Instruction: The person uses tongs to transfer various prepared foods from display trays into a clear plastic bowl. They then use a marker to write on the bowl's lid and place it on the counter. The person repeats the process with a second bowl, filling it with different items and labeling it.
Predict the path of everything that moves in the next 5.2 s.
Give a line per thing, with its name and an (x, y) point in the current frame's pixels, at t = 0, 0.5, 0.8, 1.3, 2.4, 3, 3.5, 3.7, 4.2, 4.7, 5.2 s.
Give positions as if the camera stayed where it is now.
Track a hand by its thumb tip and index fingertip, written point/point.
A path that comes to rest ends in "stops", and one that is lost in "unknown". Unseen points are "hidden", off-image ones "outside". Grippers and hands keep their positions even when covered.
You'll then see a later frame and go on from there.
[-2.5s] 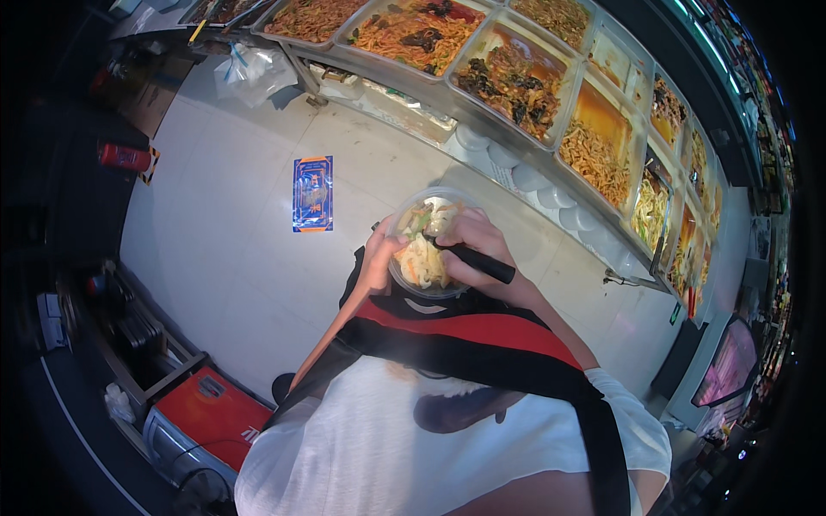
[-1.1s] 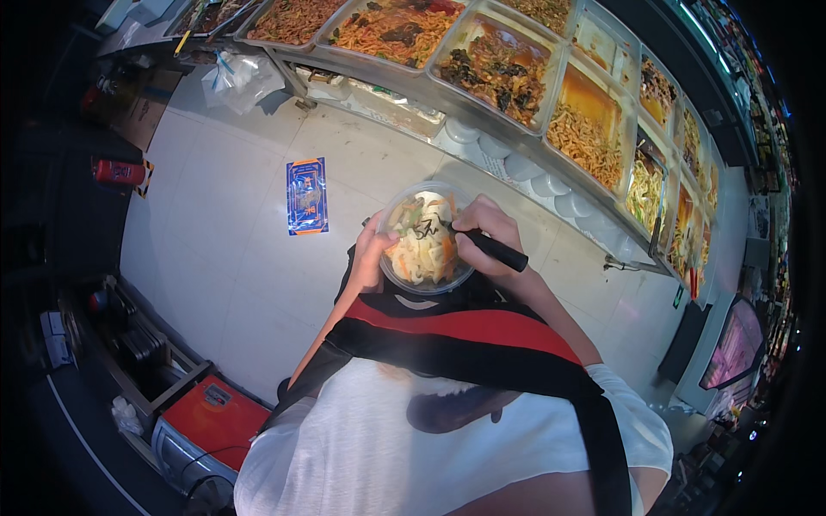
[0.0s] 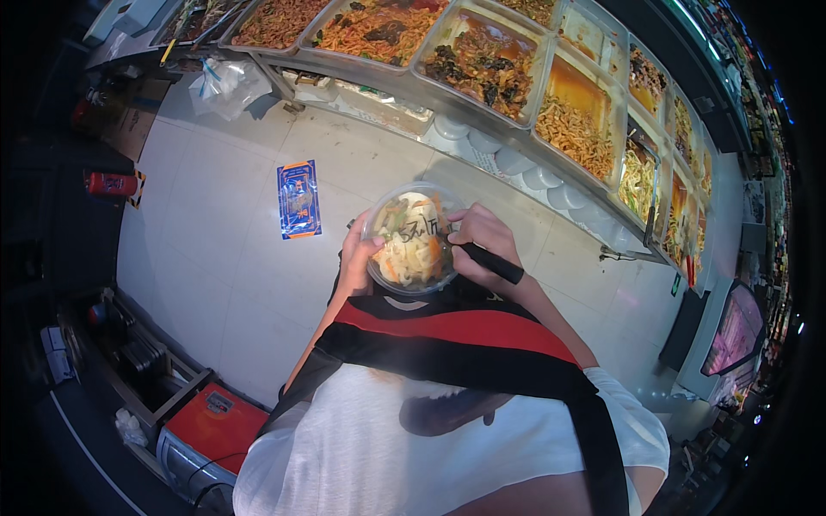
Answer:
clear lidded bowl of pale vegetables: (413, 239) (386, 228) (324, 232) (229, 210) (133, 177) (95, 165) (94, 100) (107, 79) (156, 30) stops
black marker pen: (484, 258) (437, 256) (355, 251) (270, 128) (125, 117) (110, 96) (122, 43) (131, 33) (150, 17) (132, 18) (125, 31)
left hand: (376, 239)/(384, 209) (345, 233)/(360, 203) (279, 250)/(306, 219) (202, 240)/(225, 215) (121, 200)/(139, 185) (86, 184)/(98, 171) (84, 112)/(97, 105) (99, 89)/(110, 84) (150, 30)/(159, 31) (134, 32)/(136, 33) (122, 40)/(122, 40)
right hand: (457, 249)/(458, 237) (421, 260)/(411, 259) (368, 257)/(335, 271) (262, 118)/(254, 126) (119, 126)/(122, 122) (104, 103)/(110, 97) (119, 43)/(122, 43) (128, 33)/(132, 32) (146, 18)/(153, 14) (130, 19)/(134, 17) (121, 30)/(124, 28)

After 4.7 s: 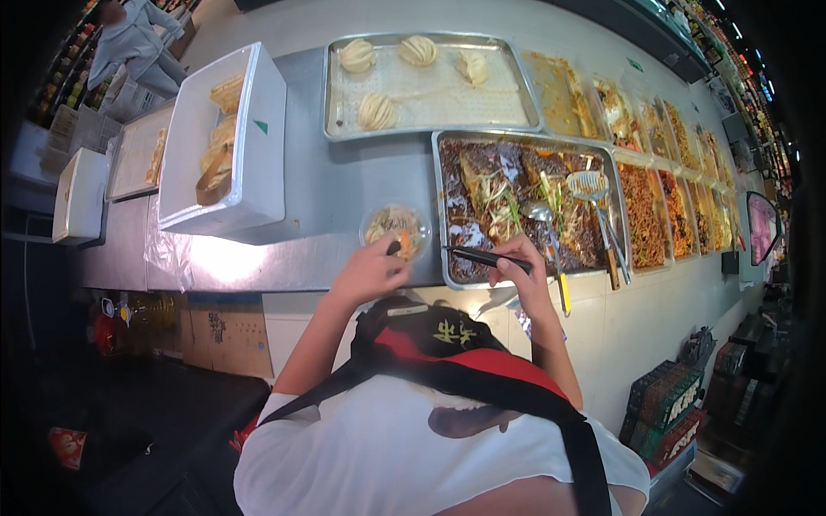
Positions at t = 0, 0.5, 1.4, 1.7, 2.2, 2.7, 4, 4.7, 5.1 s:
black marker pen: (488, 258) (450, 285) (427, 313) (448, 302) (600, 293) (675, 283) (390, 229) (381, 222) (381, 222)
left hand: (404, 268)/(399, 265) (416, 302)/(405, 301) (396, 295)/(408, 286) (414, 283)/(428, 275) (448, 311)/(452, 274) (274, 457)/(281, 422) (401, 225)/(403, 235) (466, 246)/(442, 234) (651, 299)/(639, 303)
right hand: (497, 263)/(497, 255) (458, 293)/(456, 283) (425, 328)/(423, 318) (440, 317)/(448, 302) (598, 281)/(602, 272) (677, 286)/(677, 281) (402, 274)/(415, 245) (582, 396)/(593, 388) (602, 407)/(607, 402)

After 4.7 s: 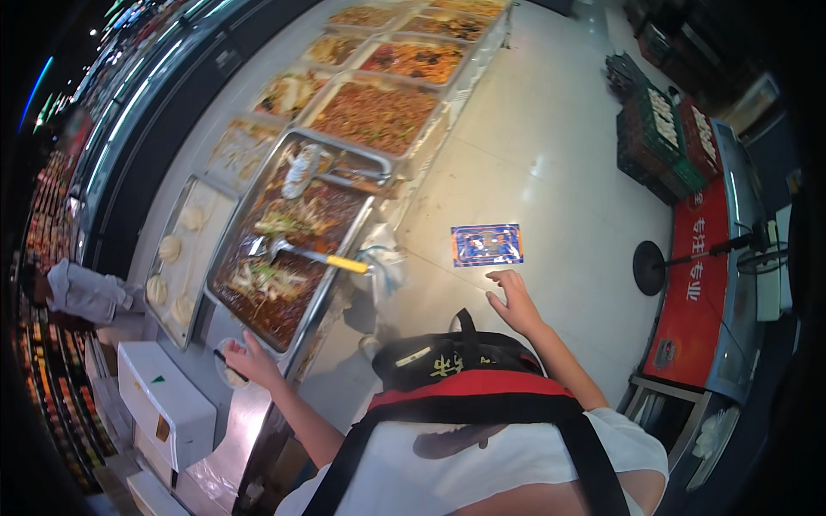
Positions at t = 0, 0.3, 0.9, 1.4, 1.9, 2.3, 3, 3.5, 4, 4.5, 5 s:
clear open plastic bowl: hidden hidden hidden hidden hidden (485, 42) (473, 48) (523, 48) (535, 3) outside outside
left hand: (246, 334)/(233, 343) (378, 175)/(373, 196) (520, 79)/(524, 72) (532, 69)/(530, 63) (500, 65)/(484, 55) (495, 49)/(476, 43) (478, 50)/(463, 50) (530, 55)/(521, 43) outside/(533, 2) outside outside
right hand: (488, 296)/(488, 276) (545, 265)/(546, 254) (596, 291)/(593, 295) (613, 204)/(614, 207) (604, 142)/(606, 144) (585, 143)/(587, 150) (581, 124)/(582, 132) (585, 93)/(586, 98) (561, 13)/(564, 11) outside outside

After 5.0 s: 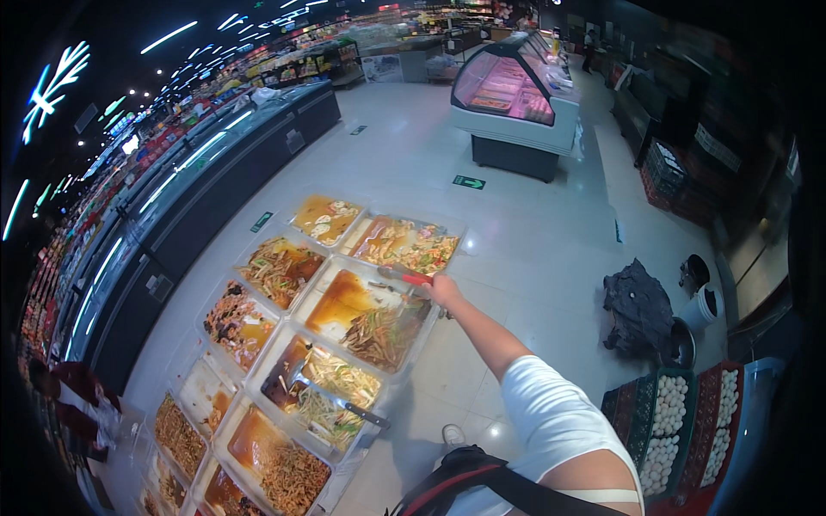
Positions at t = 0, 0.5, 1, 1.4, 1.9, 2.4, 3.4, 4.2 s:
red-handled metal tongs: (405, 280) (344, 414) outside outside outside outside outside outside
left hand: (249, 485)/(260, 461) outside outside outside unknown
right hand: (422, 286)/(429, 287) (364, 424)/(358, 428) outside outside outside outside outside outside

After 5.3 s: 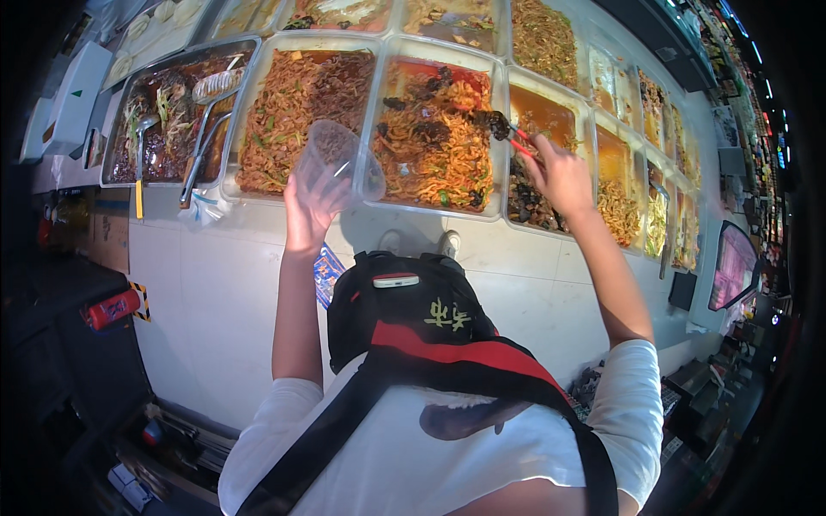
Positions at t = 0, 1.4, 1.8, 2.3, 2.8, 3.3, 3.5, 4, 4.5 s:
clear open plastic bowl: (338, 168) (301, 159) (274, 205) (278, 208) (285, 202) (296, 196) (326, 171) (403, 151) (421, 168)
red-handled metal tongs: (514, 137) (504, 124) (445, 150) (429, 177) (436, 165) (470, 151) (490, 137) (452, 181) (499, 181)
left hand: (290, 173)/(313, 159) (277, 175)/(307, 142) (255, 216)/(278, 182) (262, 216)/(285, 184) (264, 215)/(289, 180) (269, 207)/(299, 174) (292, 183)/(328, 157) (366, 147)/(410, 134) (392, 156)/(439, 152)
right hand: (526, 155)/(536, 146) (527, 139)/(536, 134) (458, 165)/(461, 153) (438, 194)/(450, 163) (442, 179)/(446, 164) (477, 169)/(485, 155) (501, 161)/(510, 148) (482, 211)/(483, 178) (530, 210)/(530, 178)

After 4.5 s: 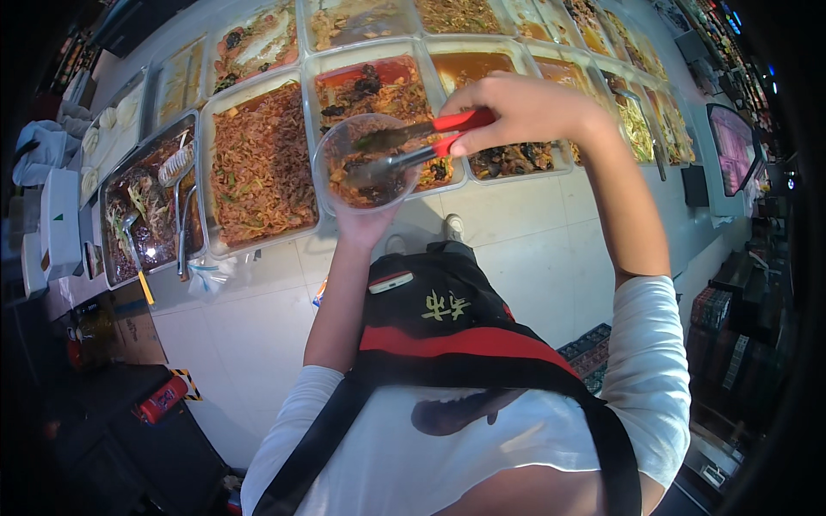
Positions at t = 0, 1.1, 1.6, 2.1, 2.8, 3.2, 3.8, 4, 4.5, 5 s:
clear open plastic bowl: (365, 164) (275, 230) (289, 227) (277, 239) (279, 239) (282, 238) (292, 238) (291, 238) (295, 218) (342, 129)
red-handled metal tongs: (421, 142) (431, 180) (410, 184) (409, 175) (392, 158) (410, 171) (407, 166) (406, 167) (415, 129) (397, 80)
left hand: (333, 164)/(378, 143) (252, 241)/(278, 209) (269, 239)/(290, 204) (259, 242)/(282, 213) (264, 240)/(288, 211) (263, 240)/(291, 211) (273, 240)/(296, 214) (271, 243)/(294, 215) (266, 231)/(288, 199) (307, 153)/(330, 128)
right hand: (459, 155)/(454, 127) (443, 187)/(459, 195) (414, 205)/(416, 180) (427, 191)/(413, 156) (413, 168)/(415, 152) (436, 185)/(417, 156) (424, 173)/(409, 156) (428, 174)/(412, 156) (442, 140)/(423, 119) (433, 93)/(406, 68)

